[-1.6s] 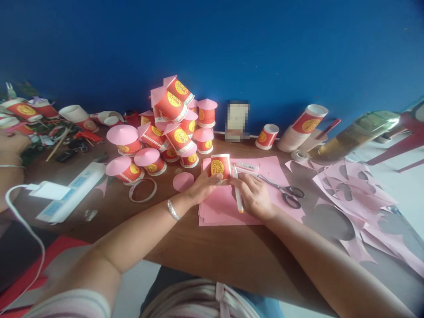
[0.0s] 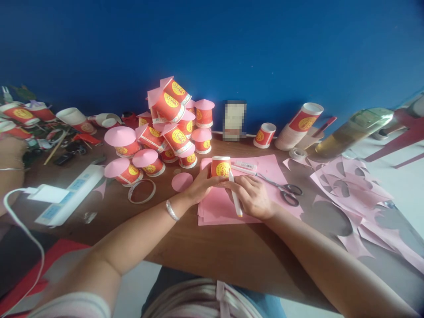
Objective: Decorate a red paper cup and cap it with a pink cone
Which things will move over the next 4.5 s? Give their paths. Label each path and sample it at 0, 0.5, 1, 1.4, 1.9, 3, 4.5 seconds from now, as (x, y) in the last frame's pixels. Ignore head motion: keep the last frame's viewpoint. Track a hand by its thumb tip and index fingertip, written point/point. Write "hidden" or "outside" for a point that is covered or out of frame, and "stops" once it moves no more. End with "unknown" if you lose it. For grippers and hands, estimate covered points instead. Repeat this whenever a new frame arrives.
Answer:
white craft knife with yellow end: (235, 195) (249, 199) (248, 199) (248, 199) (249, 200) (247, 198) (245, 200)
right hand: (232, 188)/(221, 182) (234, 185)/(231, 183) (234, 184)/(232, 185) (235, 184)/(233, 187) stops

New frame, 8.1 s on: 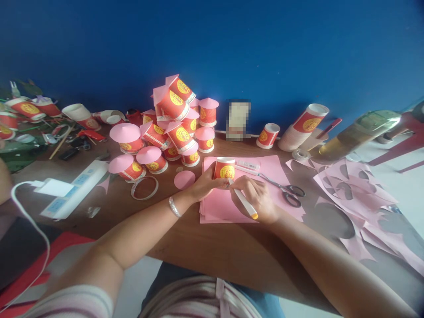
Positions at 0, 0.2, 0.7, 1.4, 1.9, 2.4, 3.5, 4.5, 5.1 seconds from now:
red paper cup with yellow emblem: (225, 171) (225, 171) (226, 172) (225, 173) (224, 172) (224, 172) (220, 167) (228, 178) (234, 184)
white craft knife with yellow end: (244, 201) (244, 202) (245, 200) (253, 201) (252, 185) (250, 183) (243, 185) (244, 174) (260, 173)
left hand: (230, 181)/(228, 169) (230, 181)/(227, 169) (232, 181)/(230, 167) (231, 181)/(230, 168) (225, 178)/(230, 165) (225, 177)/(233, 166) (222, 170)/(224, 162) (230, 190)/(234, 169) (226, 184)/(229, 169)
right hand: (237, 188)/(231, 191) (236, 189)/(230, 191) (235, 187)/(232, 189) (238, 182)/(235, 183) (244, 175)/(238, 172) (242, 174)/(237, 172) (238, 180)/(233, 178) (238, 178)/(235, 165) (257, 175)/(251, 161)

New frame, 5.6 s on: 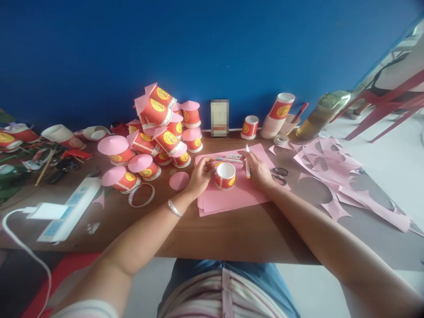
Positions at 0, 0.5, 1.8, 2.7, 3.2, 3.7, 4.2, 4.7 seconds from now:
white craft knife with yellow end: (248, 163) (244, 160) (251, 162) (252, 157) (248, 158) (249, 158) (247, 159) (237, 183)
left hand: (218, 168)/(215, 161) (215, 169)/(215, 161) (217, 166)/(219, 165) (227, 152)/(223, 150) (228, 157)/(229, 156) (227, 158)/(229, 157) (230, 160)/(231, 160) (204, 164)/(209, 160)
right hand: (247, 165)/(237, 154) (247, 166)/(234, 154) (243, 159)/(239, 158) (248, 155)/(245, 154) (246, 156)/(243, 158) (247, 155)/(244, 157) (243, 157)/(240, 160) (249, 163)/(241, 162)

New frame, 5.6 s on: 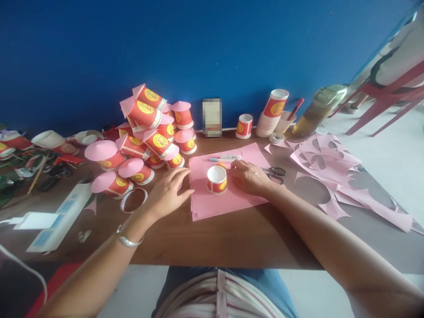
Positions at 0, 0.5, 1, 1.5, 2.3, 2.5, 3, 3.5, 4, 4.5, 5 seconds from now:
white craft knife with yellow end: (234, 177) (234, 167) stops
white glue tube: (229, 157) (229, 157) (234, 150) (238, 147) (234, 158) (232, 164) (229, 167) (231, 169) (240, 156) (235, 162) (233, 163)
left hand: (191, 189)/(193, 171) (211, 162)/(216, 156) (230, 155)/(231, 151) (219, 141)/(217, 136) (232, 161)/(226, 158) (234, 168)/(227, 162) (233, 172)/(224, 165) (231, 176)/(227, 165) (205, 164)/(206, 162) (201, 167)/(210, 158) (207, 162)/(212, 156)
right hand: (234, 175)/(228, 175) (238, 158)/(232, 152) (240, 156)/(234, 150) (242, 152)/(239, 158) (245, 157)/(242, 160) (245, 155)/(242, 170) (241, 160)/(238, 169) (240, 161)/(237, 171) (246, 151)/(246, 152) (246, 152)/(243, 154) (244, 154)/(241, 156)

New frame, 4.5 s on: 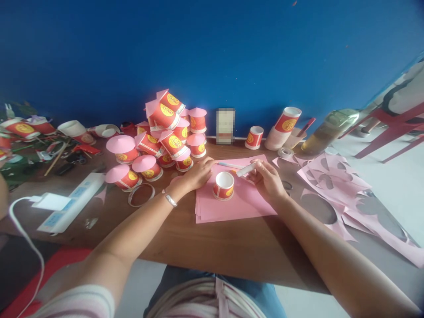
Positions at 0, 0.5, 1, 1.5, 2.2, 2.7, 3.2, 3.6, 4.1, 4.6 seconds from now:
left hand: (209, 171)/(218, 163) (215, 167)/(220, 162) (228, 197)/(228, 172) (228, 194)/(227, 175) (230, 193)/(225, 179) (230, 194)/(222, 179) (229, 194)/(226, 178) (230, 194)/(225, 175) (230, 195)/(229, 176) (231, 200)/(233, 176)
right hand: (256, 162)/(252, 163) (254, 163)/(250, 166) (253, 162)/(252, 166) (239, 172)/(242, 170) (235, 180)/(236, 178) (233, 178)/(236, 177) (233, 176)/(236, 175) (234, 171)/(238, 174) stops

